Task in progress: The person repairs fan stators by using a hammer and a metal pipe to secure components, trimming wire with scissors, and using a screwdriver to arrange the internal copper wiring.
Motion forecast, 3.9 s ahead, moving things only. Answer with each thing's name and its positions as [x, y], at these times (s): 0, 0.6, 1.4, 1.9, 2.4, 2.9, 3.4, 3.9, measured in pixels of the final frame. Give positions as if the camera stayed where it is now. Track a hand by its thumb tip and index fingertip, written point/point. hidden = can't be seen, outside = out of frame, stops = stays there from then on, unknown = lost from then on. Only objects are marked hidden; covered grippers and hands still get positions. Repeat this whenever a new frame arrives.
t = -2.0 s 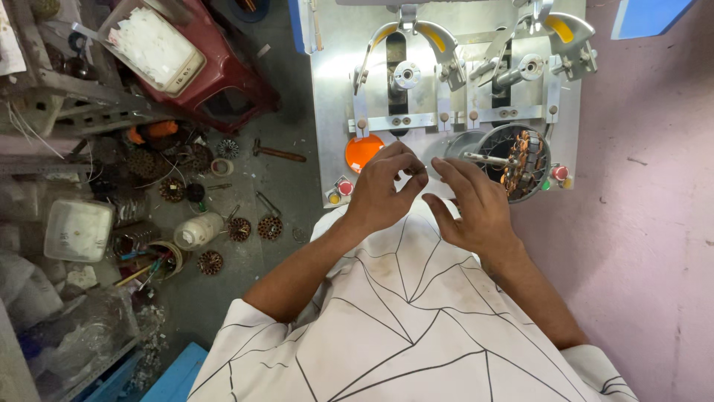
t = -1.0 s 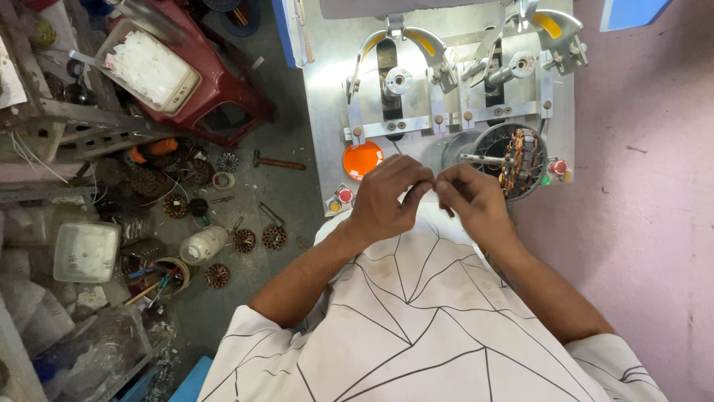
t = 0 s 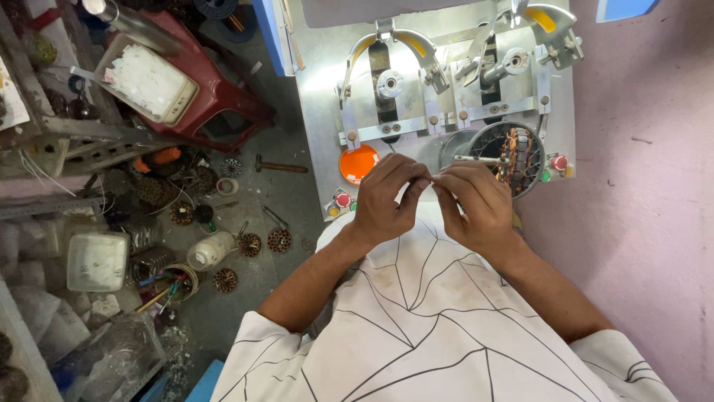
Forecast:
copper-wound fan stator with shaft: [515, 160] [515, 160] [515, 160] [491, 145] [492, 155] [484, 177] [476, 162] [470, 151]
left hand: [424, 180]/[423, 174] [388, 134]/[386, 131] [455, 144]/[458, 107] [481, 149]/[493, 120] [483, 165]/[486, 158] [457, 183]/[462, 180] [459, 160]/[462, 155] [488, 203]/[464, 143]
right hand: [436, 182]/[441, 174] [652, 6]/outside unknown

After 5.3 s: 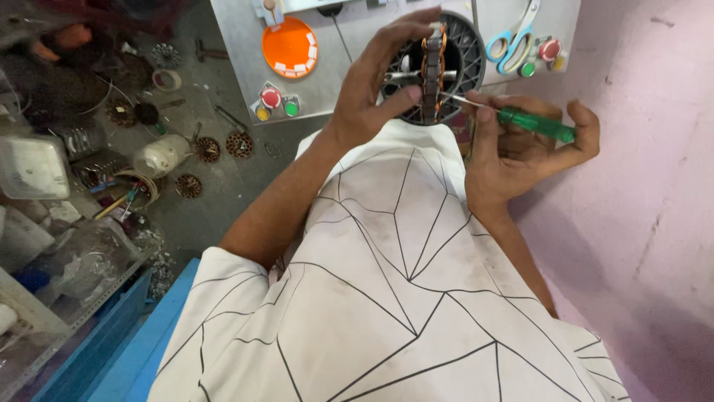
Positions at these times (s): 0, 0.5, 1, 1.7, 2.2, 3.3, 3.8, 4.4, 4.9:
copper-wound fan stator with shaft: [433, 74] [440, 85] [436, 89] [442, 93] [466, 81] [466, 81] [466, 81] [464, 91] [459, 99]
green-handled screwdriver: [513, 116] [492, 130] [523, 83] [483, 113] [558, 141] [481, 148] [489, 153] [513, 141] [495, 148]
small white insulation paper piece: hidden hidden hidden hidden hidden [447, 137] [450, 136] [481, 105] [472, 107]
left hand: [421, 95]/[421, 38] [432, 95]/[452, 60] [430, 92]/[450, 67] [438, 99]/[455, 64] [312, 45]/[305, 37] [437, 149]/[438, 141] [443, 136]/[445, 123] [455, 102]/[469, 55] [454, 113]/[475, 83]
right hand: [483, 105]/[566, 107] [468, 114]/[516, 141] [491, 78]/[561, 80] [470, 107]/[512, 119] [557, 130]/[564, 115] [450, 143]/[459, 130] [454, 141]/[467, 132] [486, 115]/[496, 111] [471, 113]/[481, 110]

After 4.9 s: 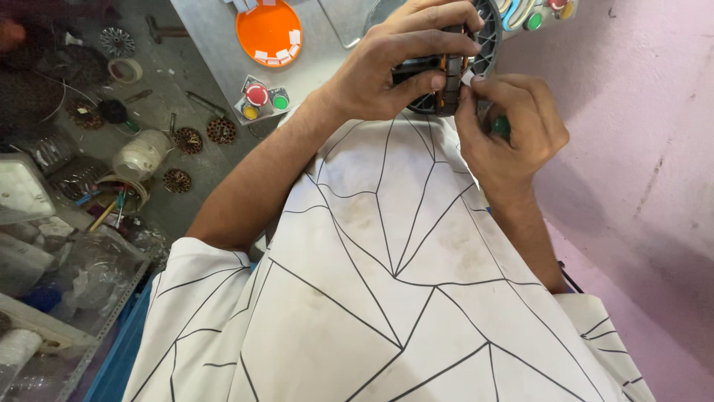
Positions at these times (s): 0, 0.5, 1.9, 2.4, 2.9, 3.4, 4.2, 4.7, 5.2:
copper-wound fan stator with shaft: [452, 69] [449, 72] [453, 68] [457, 62] [456, 64] [452, 66] [457, 39] stops
green-handled screwdriver: [499, 125] [487, 105] [561, 75] [526, 120] [524, 106] [556, 70] [594, 123] [614, 150] [501, 113]
left hand: [448, 90]/[469, 49] [445, 83]/[469, 52] [447, 105]/outside [447, 71]/[477, 22] [455, 74]/[481, 34] [448, 72]/[475, 38] [367, 34]/[358, 18] [278, 47]/[261, 45] [349, 58]/[337, 43]
right hand: [466, 84]/[479, 81] [466, 87]/[471, 75] [580, 68]/[611, 56] [499, 102]/[576, 130] [495, 87]/[572, 105] [517, 69]/[626, 55] [549, 113]/[589, 103] [599, 145]/[583, 144] [465, 105]/[467, 83]

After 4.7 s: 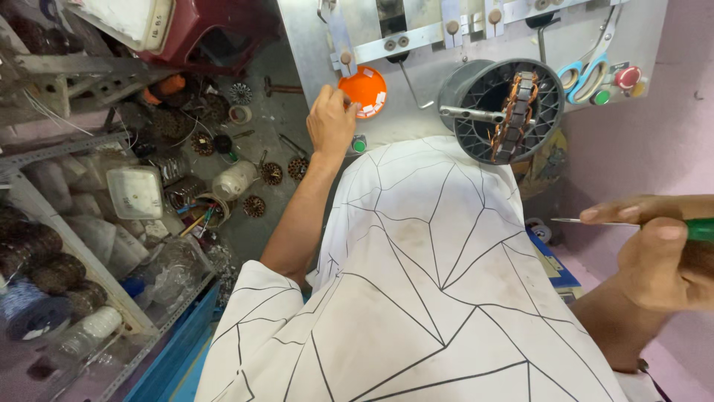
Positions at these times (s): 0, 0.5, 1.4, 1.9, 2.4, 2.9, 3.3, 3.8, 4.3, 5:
copper-wound fan stator with shaft: [515, 116] [515, 116] [515, 116] [523, 118] [517, 128] [518, 132] [520, 131] [519, 136] [513, 124] [543, 127]
green-handled screwdriver: [675, 228] [545, 178] [545, 191] [565, 181] [547, 182] [547, 170] [587, 147] [583, 134] [610, 145] [587, 192]
small white insulation paper piece: hidden hidden [502, 168] [537, 140] [530, 140] [527, 138] [530, 142] hidden hidden hidden
left hand: [359, 106]/[346, 104] [414, 120]/[406, 108] [493, 169]/[499, 153] [509, 143]/[532, 102] [513, 145]/[537, 113] [511, 136]/[535, 116] [512, 143]/[544, 112] [505, 156]/[540, 117] [509, 172]/[545, 66] [528, 139]/[559, 110]
right hand: [656, 220]/[642, 218] [511, 168]/[514, 150] [508, 172]/[520, 160] [531, 146]/[548, 144] [527, 147]/[542, 144] [532, 148]/[537, 141] [537, 150]/[546, 135] [530, 141]/[542, 135] [629, 133]/[665, 117] [563, 172]/[631, 207]

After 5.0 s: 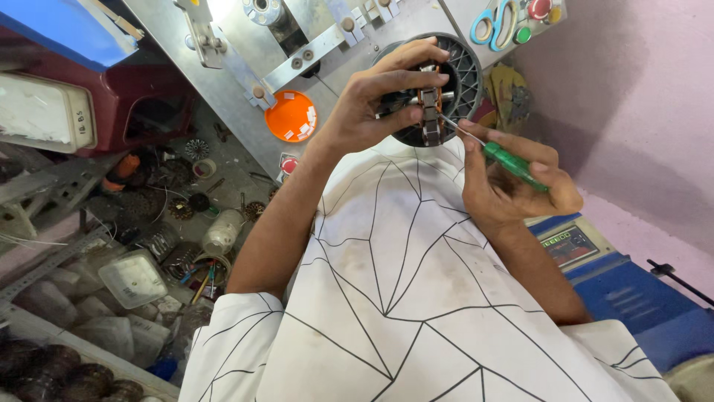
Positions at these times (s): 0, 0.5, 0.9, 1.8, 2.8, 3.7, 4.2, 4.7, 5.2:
copper-wound fan stator with shaft: [430, 105] [427, 107] [418, 113] [403, 86] [403, 86] [404, 101] [405, 102] stops
green-handled screwdriver: [495, 154] [484, 113] [497, 95] [513, 92] [430, 153] [456, 136] [454, 138] [469, 91] [472, 77]
small white insulation paper piece: hidden hidden hidden hidden [380, 140] [425, 107] [424, 108] [428, 107] hidden
left hand: [424, 119]/[441, 80] [422, 117]/[440, 84] [415, 116]/[432, 88] [286, 123]/[278, 123] [372, 146]/[367, 137] [407, 118]/[420, 80] [405, 118]/[422, 83] [408, 108]/[423, 77] [408, 128]/[427, 78]
right hand: [473, 139]/[534, 160] [462, 116]/[524, 97] [468, 89]/[534, 68] [498, 98]/[513, 82] [394, 140]/[388, 130] [430, 113]/[437, 106] [428, 114]/[433, 106] [432, 114]/[439, 102] [434, 101]/[439, 91]

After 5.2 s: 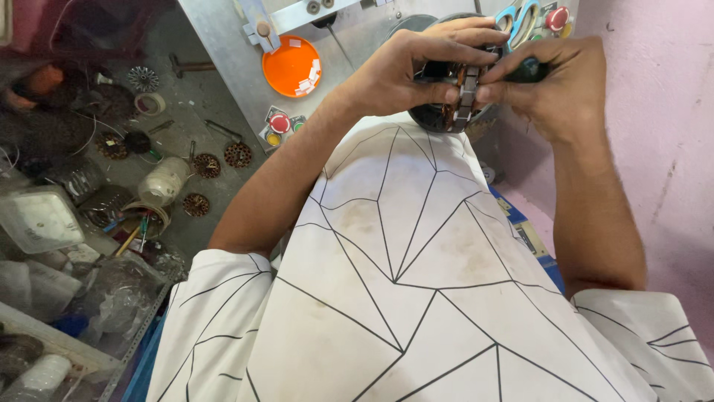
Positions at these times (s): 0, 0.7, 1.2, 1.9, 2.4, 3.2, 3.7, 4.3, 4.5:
green-handled screwdriver: [527, 70] [554, 103] [524, 150] [582, 123] [566, 60] [577, 91] [529, 68] stops
left hand: [456, 110]/[490, 61] [462, 129]/[496, 31] [464, 90]/[488, 50] [465, 97]/[490, 51] [467, 94]/[485, 37] [474, 75]/[472, 65] [481, 61]/[476, 52] [453, 46]/[444, 41] [448, 62]/[445, 49]
right hand: [479, 88]/[489, 78] [548, 95]/[617, 88] [500, 134]/[557, 168] [539, 104]/[617, 120] [533, 72]/[613, 30] [537, 75]/[563, 61] [496, 80]/[505, 79] [500, 76]/[505, 75] [498, 67]/[505, 72]

